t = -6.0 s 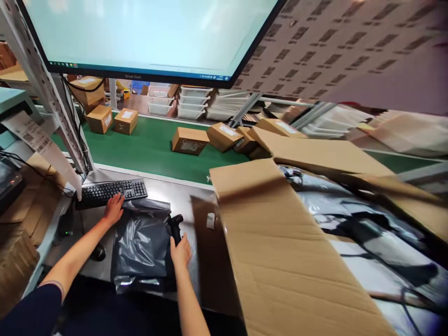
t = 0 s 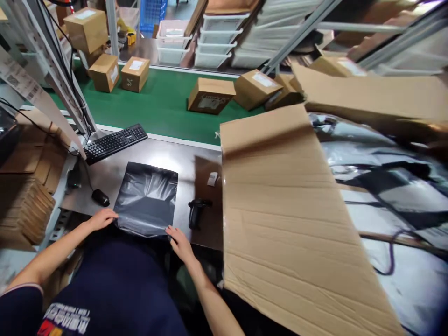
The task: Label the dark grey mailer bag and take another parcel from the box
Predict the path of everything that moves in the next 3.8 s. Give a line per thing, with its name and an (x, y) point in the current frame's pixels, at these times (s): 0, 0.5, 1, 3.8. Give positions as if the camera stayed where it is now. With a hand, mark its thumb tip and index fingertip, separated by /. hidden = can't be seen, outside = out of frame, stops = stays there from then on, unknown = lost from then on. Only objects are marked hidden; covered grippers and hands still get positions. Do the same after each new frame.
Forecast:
dark grey mailer bag: (146, 199) (151, 194) (150, 192) (150, 190)
white shipping label: (21, 81) (21, 81) (21, 81) (149, 190)
left hand: (112, 218)/(117, 219) (126, 180)/(126, 187) (126, 178)/(126, 181) (139, 189)/(137, 191)
right hand: (172, 237)/(165, 231) (181, 197)/(177, 200) (177, 192)/(179, 194) (158, 192)/(159, 199)

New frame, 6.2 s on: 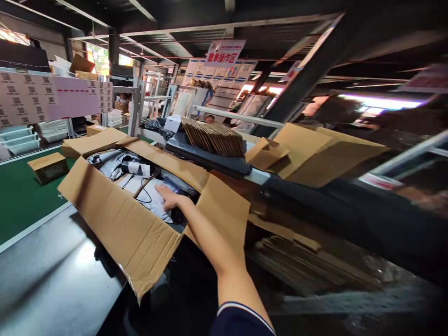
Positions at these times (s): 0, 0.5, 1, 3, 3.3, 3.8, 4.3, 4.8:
white plastic parcel with barcode: (155, 201) (155, 201) (155, 201) (159, 198) (147, 196) (108, 189) (29, 297) (25, 312)

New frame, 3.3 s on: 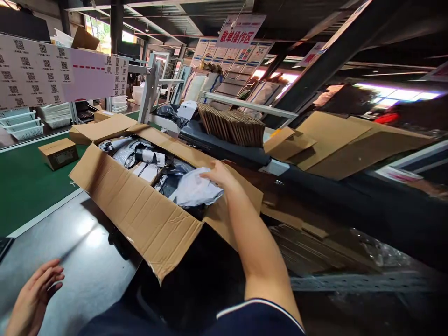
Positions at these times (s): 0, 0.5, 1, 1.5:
white plastic parcel with barcode: (165, 185) (136, 179) (52, 278) (49, 291)
left hand: (55, 265)/(58, 260) (58, 262)/(63, 239) (46, 297)/(49, 294) outside

